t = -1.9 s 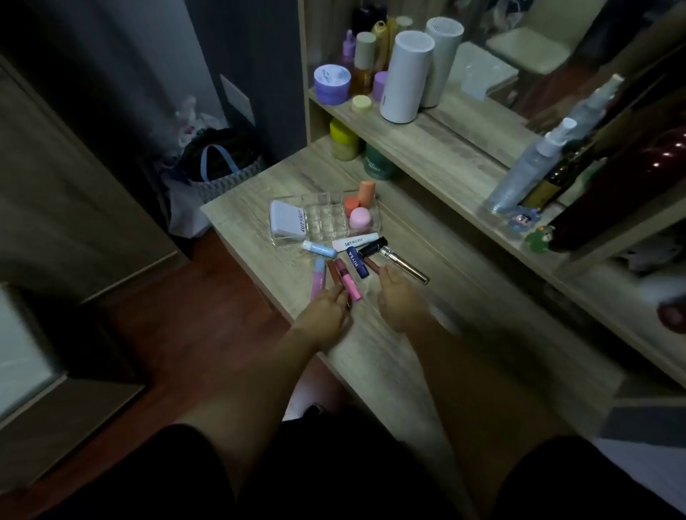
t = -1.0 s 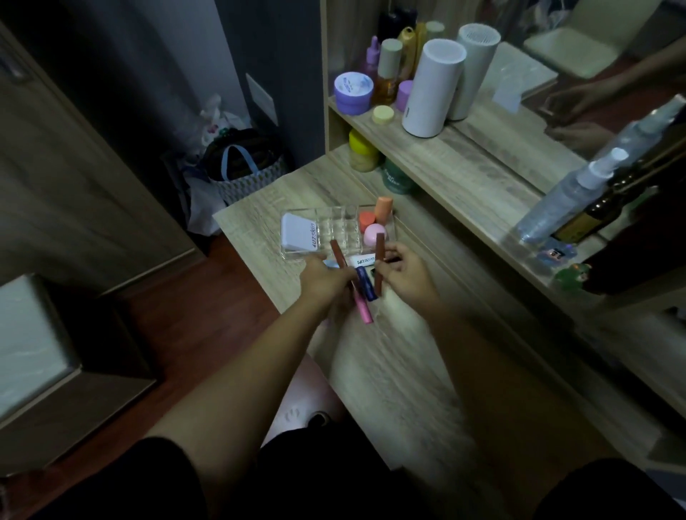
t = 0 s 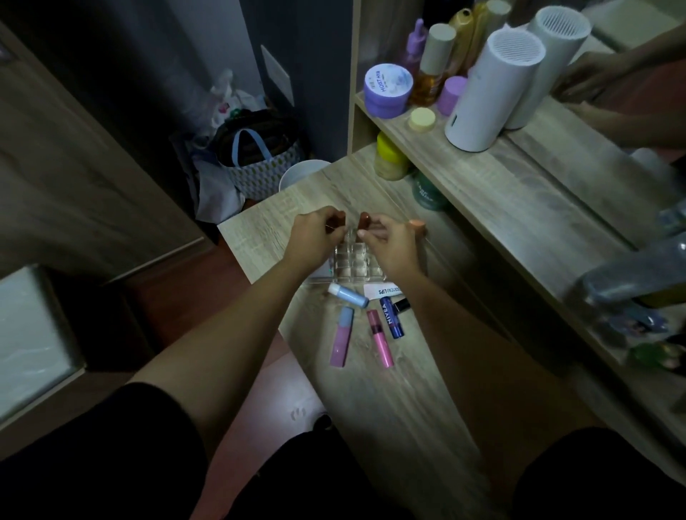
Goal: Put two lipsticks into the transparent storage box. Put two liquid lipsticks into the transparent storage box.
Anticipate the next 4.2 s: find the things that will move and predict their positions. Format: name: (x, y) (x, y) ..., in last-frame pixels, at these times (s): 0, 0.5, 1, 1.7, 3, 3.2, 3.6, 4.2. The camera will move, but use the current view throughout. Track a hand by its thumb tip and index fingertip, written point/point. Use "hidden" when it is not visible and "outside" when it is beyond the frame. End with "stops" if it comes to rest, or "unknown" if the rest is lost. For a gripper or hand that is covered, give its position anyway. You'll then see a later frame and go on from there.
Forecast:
blue-purple gradient liquid lipstick: (342, 337) (342, 337) (342, 337) (347, 346) (335, 242) (339, 246) (343, 242) hidden
shiny silver mascara: hidden hidden hidden (433, 332) (386, 217) (381, 222) stops
left hand: (344, 227)/(340, 217) (339, 235)/(330, 213) (337, 286)/(328, 278) (355, 343)/(348, 338) (340, 252)/(345, 238) (347, 253)/(347, 231) (346, 248)/(341, 235) (347, 262)/(343, 248)
right hand: (362, 235)/(364, 221) (367, 245)/(374, 220) (398, 295)/(399, 280) (438, 345)/(436, 333) (390, 222)/(386, 211) (385, 229)/(385, 211) (381, 233)/(383, 215) (396, 252)/(396, 236)

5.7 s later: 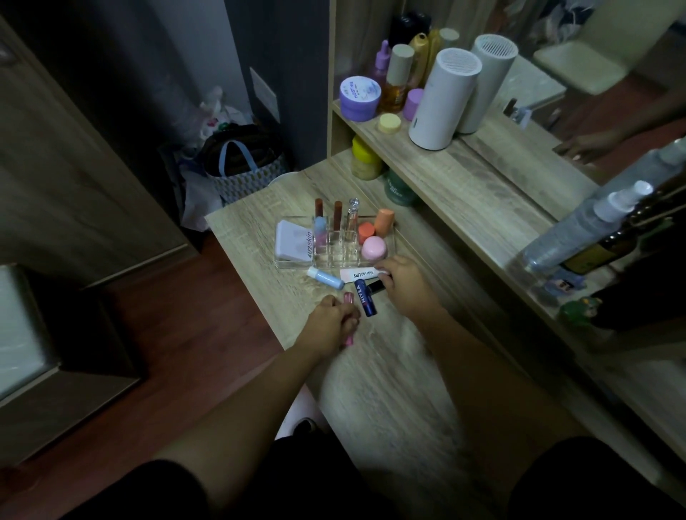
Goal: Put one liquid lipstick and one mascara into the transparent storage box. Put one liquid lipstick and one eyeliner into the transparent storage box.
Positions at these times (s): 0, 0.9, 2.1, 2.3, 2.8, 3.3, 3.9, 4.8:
pink liquid lipstick: (348, 318) (347, 315) (332, 237) (332, 241) (334, 235) stops
white cosmetic tube: (362, 273) (365, 274) (358, 233) stops
light blue lip balm: (325, 278) (325, 278) (325, 278) (325, 278) (325, 278) (331, 281) (316, 279) (321, 252)
dark blue Nivea lip balm: (366, 298) (366, 298) (366, 298) (366, 298) (366, 298) (366, 298) (349, 297) (336, 249)
left hand: (353, 316)/(357, 313) (350, 314)/(354, 308) (330, 239)/(328, 229) (325, 246)/(326, 234) (332, 227)/(328, 217) (316, 283)/(323, 275) (316, 283)/(309, 275) (320, 248)/(315, 254)
right hand: (385, 274)/(377, 264) (382, 274)/(375, 263) (363, 239)/(362, 234) (360, 240)/(358, 234) (359, 239)/(358, 234) (358, 280)/(359, 274) (349, 282)/(356, 270) (336, 260)/(342, 242)

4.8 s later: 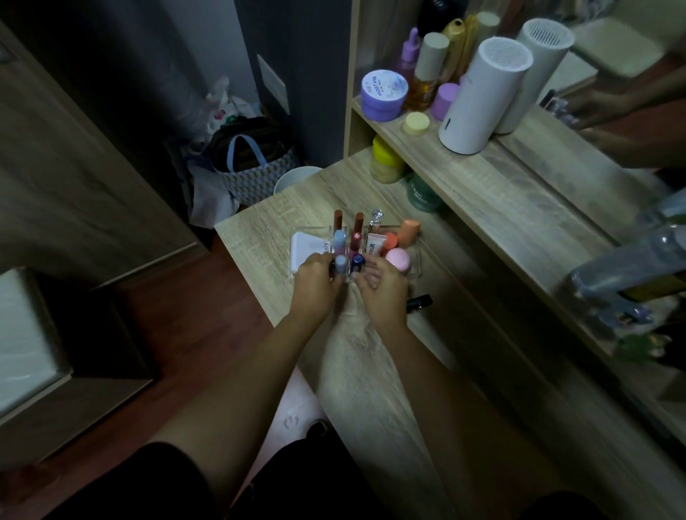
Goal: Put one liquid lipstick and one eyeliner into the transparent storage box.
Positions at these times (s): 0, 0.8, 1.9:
black lipstick: (417, 303) (392, 264) (372, 264)
left hand: (339, 263)/(333, 269) (355, 339)/(357, 309) (330, 314)/(322, 301)
right hand: (357, 276)/(363, 255) (393, 267)/(395, 246) (381, 276)/(393, 252)

